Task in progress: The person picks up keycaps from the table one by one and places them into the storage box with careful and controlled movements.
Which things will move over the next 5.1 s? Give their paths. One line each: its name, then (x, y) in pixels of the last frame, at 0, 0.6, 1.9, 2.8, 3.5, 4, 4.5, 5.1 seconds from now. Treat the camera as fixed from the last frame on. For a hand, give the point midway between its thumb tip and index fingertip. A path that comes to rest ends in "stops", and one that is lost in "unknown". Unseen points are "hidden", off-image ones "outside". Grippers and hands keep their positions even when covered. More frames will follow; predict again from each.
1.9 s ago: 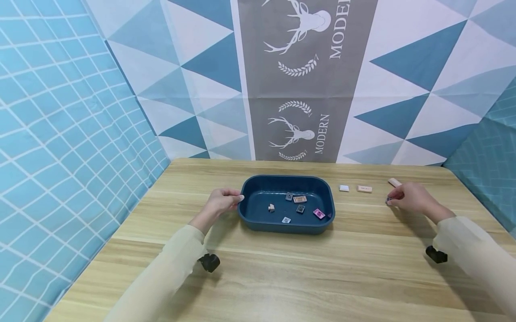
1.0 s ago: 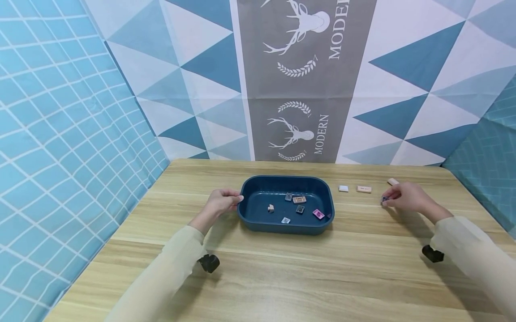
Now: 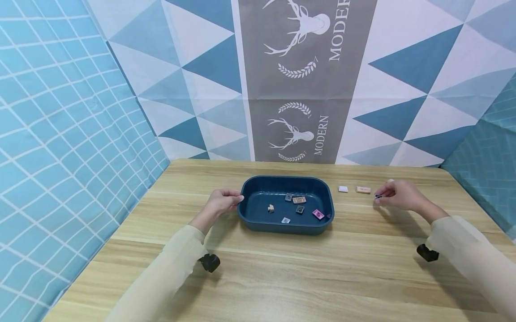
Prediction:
small translucent purple keycap: (377, 197) (376, 196) (371, 199) (365, 197) (360, 196) (358, 194) (356, 189) (346, 189)
right hand: (373, 201) (373, 200) (367, 201) (361, 200) (357, 198) (354, 196) (351, 192) (342, 192)

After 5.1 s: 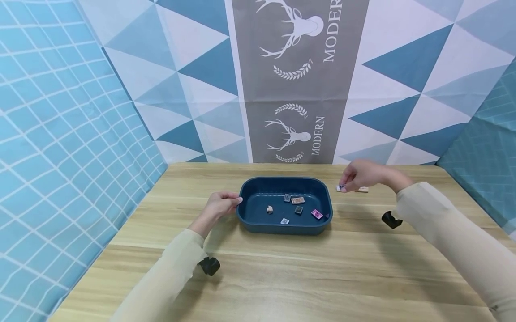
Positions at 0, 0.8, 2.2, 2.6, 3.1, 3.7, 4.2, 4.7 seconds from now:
small translucent purple keycap: (343, 189) (331, 191) (314, 191) (308, 190) (311, 200) stops
right hand: (339, 192) (328, 193) (310, 192) (304, 191) (303, 190) (309, 191) (320, 185) (328, 186)

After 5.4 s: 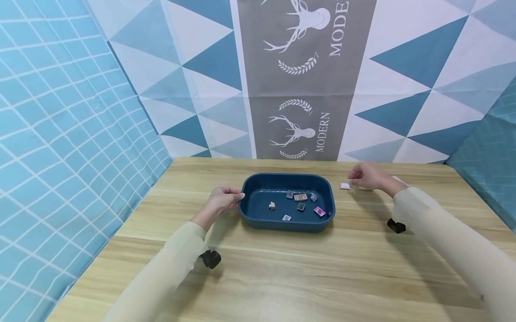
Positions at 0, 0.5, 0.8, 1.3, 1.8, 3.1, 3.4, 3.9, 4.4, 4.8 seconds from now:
right hand: (347, 181) (358, 185) (361, 185) (365, 190) stops

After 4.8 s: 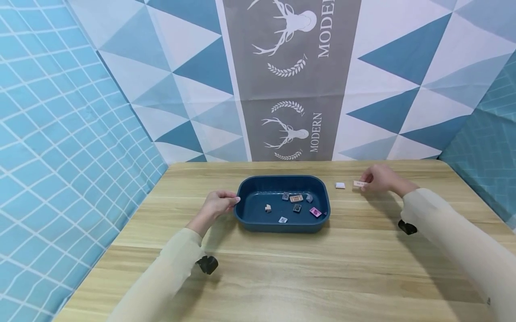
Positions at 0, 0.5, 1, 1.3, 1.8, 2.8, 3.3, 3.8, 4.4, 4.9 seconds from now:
long pale pink keycap: (360, 183) (358, 179) (356, 179) (353, 179) (350, 178) (348, 178) (347, 177) (345, 174) (337, 174) (334, 177)
right hand: (360, 188) (360, 183) (358, 183) (353, 183) (349, 180) (348, 180) (347, 179) (345, 175) (338, 175) (333, 177)

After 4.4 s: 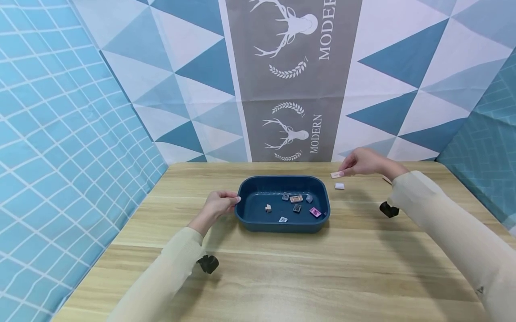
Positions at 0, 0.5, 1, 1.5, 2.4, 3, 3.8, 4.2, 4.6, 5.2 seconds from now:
long pale pink keycap: (337, 174) (334, 177) (327, 176) (322, 179) (309, 185) (299, 187) (287, 193) (286, 200) (288, 201) (288, 211)
right hand: (338, 175) (333, 177) (328, 176) (324, 178) (309, 183) (298, 184) (285, 192) (284, 198) stops

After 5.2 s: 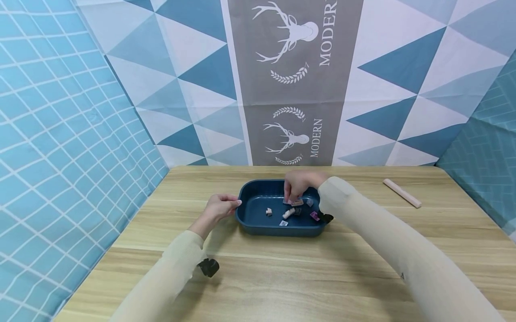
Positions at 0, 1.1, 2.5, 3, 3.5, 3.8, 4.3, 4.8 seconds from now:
right hand: (284, 203) (306, 192) (320, 180) (327, 182) (329, 183) (330, 183) (332, 186) (335, 190)

